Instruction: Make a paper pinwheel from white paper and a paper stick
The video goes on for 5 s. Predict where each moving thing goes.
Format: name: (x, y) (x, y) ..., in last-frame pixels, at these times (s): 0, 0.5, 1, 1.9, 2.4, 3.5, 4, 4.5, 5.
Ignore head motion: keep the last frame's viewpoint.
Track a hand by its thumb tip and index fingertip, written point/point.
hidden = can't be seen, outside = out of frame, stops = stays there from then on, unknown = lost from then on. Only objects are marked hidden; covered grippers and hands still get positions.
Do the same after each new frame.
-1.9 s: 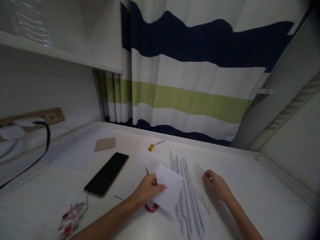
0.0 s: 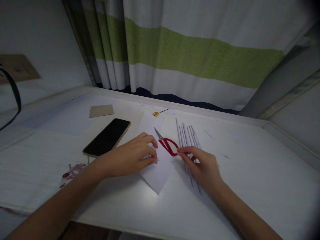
white paper square with diagonal cuts: (157, 165) (158, 179) (163, 186) (166, 192) stops
wooden toothpick: (175, 152) (166, 172) (167, 181) (168, 185) (169, 185) (170, 185) (169, 188) hidden hidden
left hand: (157, 161)/(157, 165) (162, 172)/(163, 175) (165, 178)/(165, 188) (168, 183)/(167, 195) (171, 182)/(168, 191) (169, 185)/(170, 195) (168, 185)/(171, 197) (168, 186)/(167, 199) (169, 185)/(168, 198)
right hand: (181, 155)/(178, 151) (175, 183)/(167, 178) (178, 193)/(169, 188) (181, 197)/(168, 195) (181, 194)/(170, 195) (186, 190)/(173, 198) (175, 194)/(169, 198) (171, 194)/(167, 199) (172, 192)/(168, 197)

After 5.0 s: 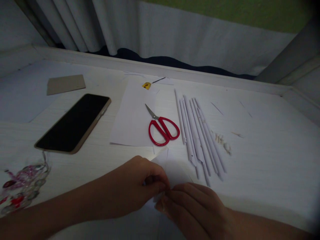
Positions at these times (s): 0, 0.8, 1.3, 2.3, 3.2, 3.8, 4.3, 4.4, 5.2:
white paper square with diagonal cuts: (160, 197) (161, 198) (161, 199) (159, 204) (169, 205) (170, 204) (159, 206) (159, 199) (166, 189)
left hand: (165, 186)/(163, 205) (169, 188)/(168, 201) (167, 188)/(166, 200) (162, 185)/(165, 199) outside/(166, 206) (166, 225)/(168, 206) (172, 188)/(167, 199) (169, 181)/(166, 196) (170, 216)/(166, 188)
right hand: (169, 202)/(163, 204) (164, 222)/(166, 213) (171, 213)/(167, 211) (170, 204)/(162, 204) outside/(173, 204) (176, 232)/(176, 237) (171, 227)/(163, 231) (170, 223)/(163, 226) (176, 187)/(173, 187)

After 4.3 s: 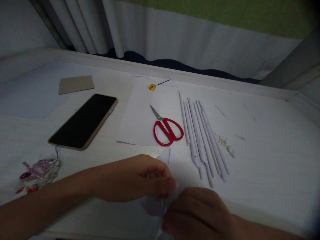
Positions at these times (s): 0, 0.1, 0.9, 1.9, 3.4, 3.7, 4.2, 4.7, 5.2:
white paper square with diagonal cuts: (165, 201) (165, 196) (171, 186) (172, 182) (176, 183) (174, 188) (174, 189) (174, 183) (170, 182)
wooden toothpick: hidden hidden (173, 193) hidden hidden (175, 189) (175, 189) (174, 183) hidden
left hand: (177, 185)/(172, 196) (175, 178)/(171, 193) (175, 211)/(171, 185) (176, 196)/(171, 183) (175, 191)/(175, 182) (172, 191)/(172, 187) (172, 193)/(171, 188) (172, 186)/(171, 181) (169, 186)/(168, 178)
right hand: (176, 221)/(168, 225) (175, 218)/(168, 221) (181, 186)/(177, 185) (179, 183)/(176, 184) (191, 179)/(185, 175) (196, 201)/(182, 184) (192, 203)/(184, 196) (192, 199)/(180, 182) (192, 199)/(181, 187)

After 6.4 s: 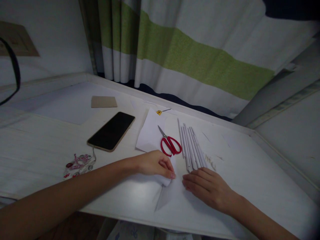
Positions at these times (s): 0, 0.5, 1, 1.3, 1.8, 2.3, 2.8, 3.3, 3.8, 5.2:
left hand: (176, 180)/(174, 177) (176, 179)/(175, 176) (175, 177)/(175, 175) (176, 176)/(174, 176) (178, 185)/(177, 182) (173, 189)/(172, 183) (173, 190)/(173, 183) (177, 180)/(175, 179) (173, 190)/(172, 185) (174, 196)/(174, 191)
right hand: (189, 188)/(183, 186) (186, 182)/(181, 183) (182, 188)/(179, 189) (178, 183)/(176, 184) (174, 178)/(176, 178) (177, 178)/(173, 176) (175, 181)/(171, 177) (175, 180)/(171, 177) (176, 181)/(171, 178) (175, 182)/(169, 179)

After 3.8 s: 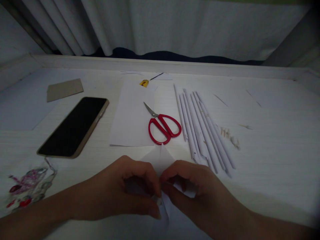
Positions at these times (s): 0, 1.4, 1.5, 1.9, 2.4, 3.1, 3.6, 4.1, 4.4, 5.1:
left hand: (157, 216)/(158, 202) (161, 223)/(165, 207) (161, 223)/(164, 208) (161, 221)/(163, 209) (160, 223)/(162, 210) (158, 225)/(163, 210) (159, 221)/(161, 209) (158, 218)/(162, 208) (156, 225)/(163, 212) unknown
right hand: (168, 187)/(158, 187) (168, 188)/(155, 189) (168, 188)/(154, 190) (168, 190)/(153, 192) (168, 191)/(153, 189) (169, 192)/(154, 194) (168, 188)/(154, 190) stops

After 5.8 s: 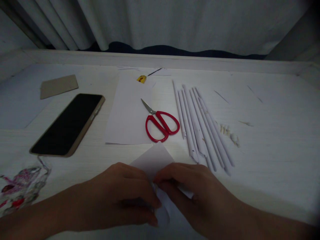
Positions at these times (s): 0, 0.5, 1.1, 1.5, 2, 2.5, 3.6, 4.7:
white paper square with diagonal cuts: (161, 197) (161, 199) (161, 199) (161, 199) (161, 198) (161, 199) (161, 199) (156, 186)
left hand: (152, 226)/(156, 213) (153, 228)/(156, 215) (152, 222)/(157, 213) (153, 220)/(157, 211) (154, 218)/(157, 211) (154, 218)/(157, 211) (155, 219)/(158, 211) (158, 216)/(151, 182)
right hand: (165, 189)/(150, 191) (167, 191)/(145, 193) (164, 188)/(149, 191) (165, 190)/(150, 195) (165, 191)/(148, 197) (165, 191)/(150, 193) (164, 191)/(148, 199) (167, 181)/(159, 182)

